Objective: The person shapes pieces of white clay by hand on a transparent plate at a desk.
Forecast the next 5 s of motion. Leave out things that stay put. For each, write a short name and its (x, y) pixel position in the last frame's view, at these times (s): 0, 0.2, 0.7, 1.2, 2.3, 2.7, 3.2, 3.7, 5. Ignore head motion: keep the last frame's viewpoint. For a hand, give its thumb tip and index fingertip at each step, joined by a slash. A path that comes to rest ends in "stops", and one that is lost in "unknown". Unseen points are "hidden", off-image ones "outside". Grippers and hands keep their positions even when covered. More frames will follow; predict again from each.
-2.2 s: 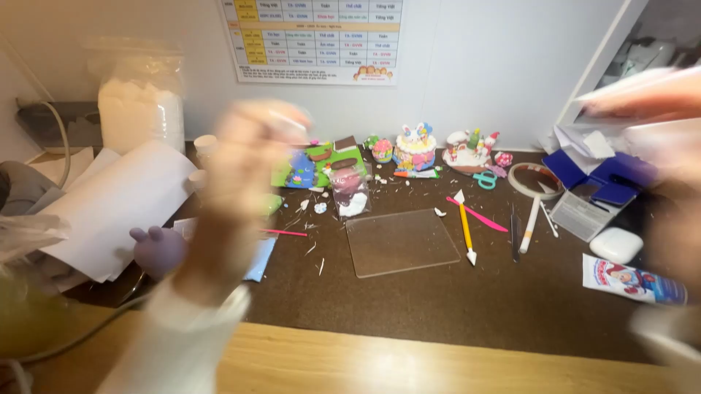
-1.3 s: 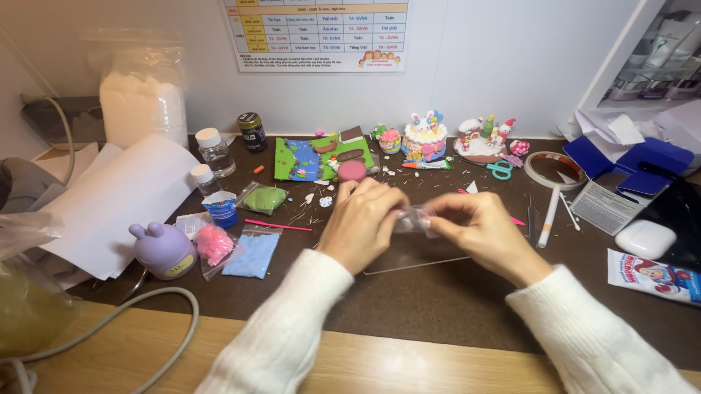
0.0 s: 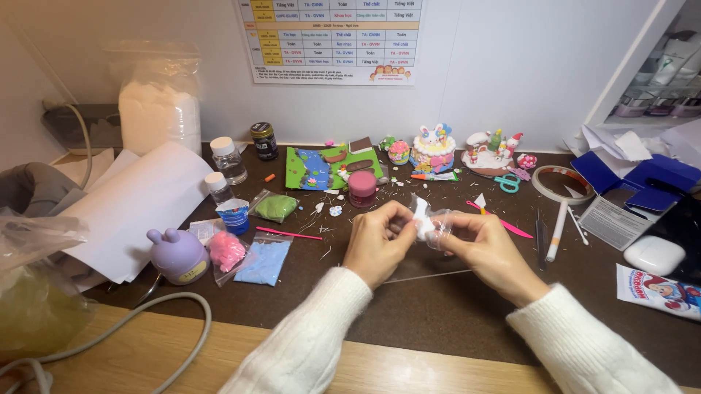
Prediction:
small clear zip bag of white clay: (428, 225) (427, 227) (419, 228) (376, 199) (400, 215) (405, 220) (414, 227) (392, 211) (419, 247)
small piece of white clay: hidden hidden hidden (439, 213) (432, 217) (426, 230) (427, 231) (418, 237) (418, 237)
left hand: (416, 226)/(415, 225) (415, 232)/(414, 230) (409, 231)/(406, 223) (365, 206)/(361, 198) (396, 226)/(386, 198) (413, 230)/(408, 220) (411, 233)/(407, 222) (399, 217)/(388, 207) (423, 230)/(421, 225)
right hand: (422, 235)/(417, 221) (430, 241)/(424, 236) (426, 233)/(422, 228) (444, 220)/(438, 215) (449, 224)/(443, 222) (428, 239)/(419, 226) (432, 238)/(425, 229) (441, 231)/(428, 221) (440, 241)/(435, 222)

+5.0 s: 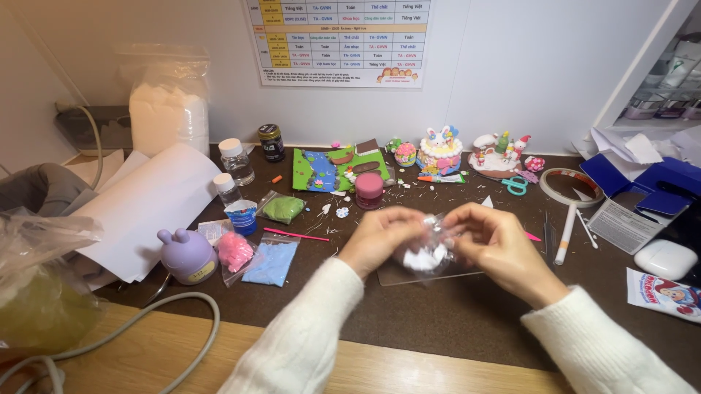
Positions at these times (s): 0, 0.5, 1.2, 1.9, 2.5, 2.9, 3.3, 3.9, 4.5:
small clear zip bag of white clay: (426, 250) (426, 244) (421, 256) (425, 263) (408, 258) (373, 250) (303, 202) (302, 208) (302, 208)
lidded drink cup in a plastic bag: (44, 288) (44, 288) (44, 288) (44, 288) (44, 288) (44, 288) (44, 288) outside outside
left hand: (430, 233)/(428, 228) (431, 225)/(428, 222) (431, 228)/(427, 228) (424, 225)/(426, 231) (409, 220)/(413, 229) (378, 222)/(374, 221) (295, 188)/(247, 161) (6, 238)/outside (52, 225)/outside
right hand: (447, 244)/(443, 225) (452, 223)/(446, 227) (437, 231)/(435, 237) (437, 236)/(433, 241) (430, 236)/(436, 253) (429, 231)/(445, 261) (476, 256)/(471, 257) (485, 259)/(488, 263) (483, 257)/(480, 260)

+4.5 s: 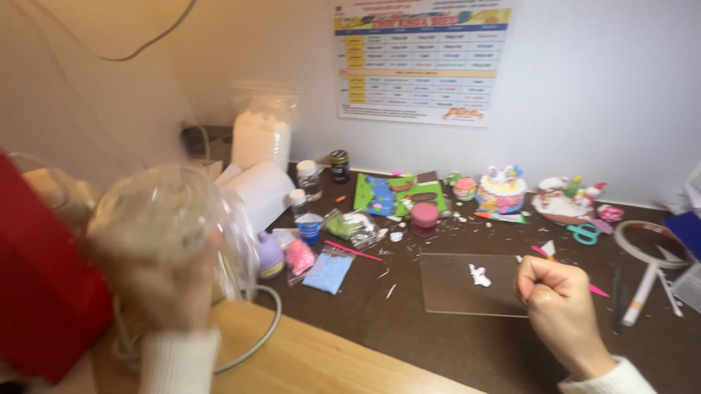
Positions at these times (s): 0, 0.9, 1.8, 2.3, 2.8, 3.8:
small piece of white clay: (480, 275) (482, 275) (484, 274) (489, 269) (493, 265) (499, 255)
lidded drink cup in a plastic bag: (164, 235) hidden hidden hidden hidden (243, 275)
left hand: (198, 217)/(150, 196) (404, 94)/(380, 60) unknown
right hand: (539, 301)/(534, 303) (485, 279)/(484, 276) (486, 273)/(493, 289) (486, 272)/(516, 285) (490, 271)/(488, 257) (498, 258)/(494, 267)

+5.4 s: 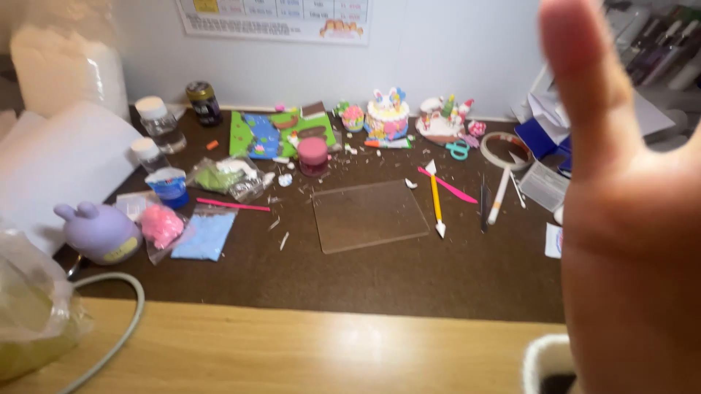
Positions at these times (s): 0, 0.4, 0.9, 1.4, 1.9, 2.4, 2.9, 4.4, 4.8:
left hand: (314, 105)/(315, 122) (336, 130)/(334, 144) (367, 193)/(369, 191) (377, 200)/(373, 208) (370, 195)/(371, 186) (364, 196)/(364, 198) (369, 193)/(376, 195) (368, 195)/(364, 204) (373, 194)/(365, 208)
right hand: (514, 285)/(497, 108) (390, 179)/(396, 119) (361, 207)/(359, 182) (373, 206)/(364, 208) (377, 199)/(368, 196) (376, 200)/(361, 186) (377, 195)/(372, 186) (370, 207)/(362, 183) (366, 208)/(356, 195)

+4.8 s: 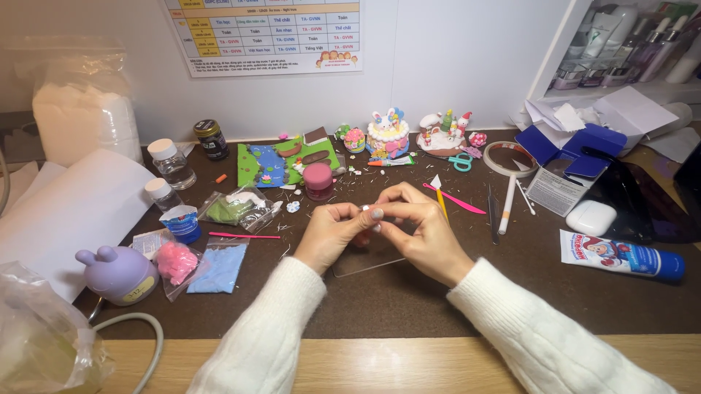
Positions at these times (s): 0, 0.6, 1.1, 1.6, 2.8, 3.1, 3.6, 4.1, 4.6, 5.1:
small piece of white clay: (367, 209) (372, 211) (376, 213) (372, 212) (375, 209) (375, 197) (379, 213) (377, 206) (383, 206) (383, 217)
left hand: (382, 211)/(374, 225) (383, 216)/(384, 231) (375, 207)/(387, 223) (371, 202)/(373, 218) (367, 210)/(370, 215) (352, 202)/(356, 206) (378, 210)/(381, 211) (364, 204)/(367, 212) (378, 205)/(386, 220) (384, 216)/(384, 221)
right hand: (375, 225)/(365, 213) (380, 221)/(380, 228) (382, 201)/(370, 207) (373, 221)/(366, 205) (387, 210)/(379, 207) (403, 192)/(395, 188) (380, 214)/(377, 196) (394, 201)/(392, 197) (382, 214)/(382, 195) (380, 223)/(381, 218)

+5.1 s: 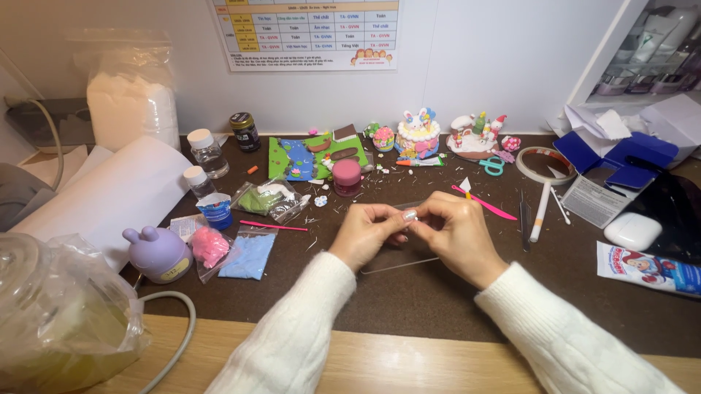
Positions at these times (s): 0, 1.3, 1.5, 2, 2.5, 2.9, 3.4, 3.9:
left hand: (411, 215)/(410, 220) (400, 208)/(400, 218) (390, 199)/(392, 210) (410, 208)/(414, 215) (404, 210)/(407, 214) (404, 218)/(391, 199) (407, 206)/(411, 220) (402, 212)/(403, 210)
right hand: (408, 221)/(410, 217) (408, 215)/(404, 214) (425, 203)/(421, 201) (408, 210)/(404, 201) (403, 222)/(399, 199) (403, 226)/(398, 208) (411, 212)/(411, 211) (409, 218)/(406, 209)

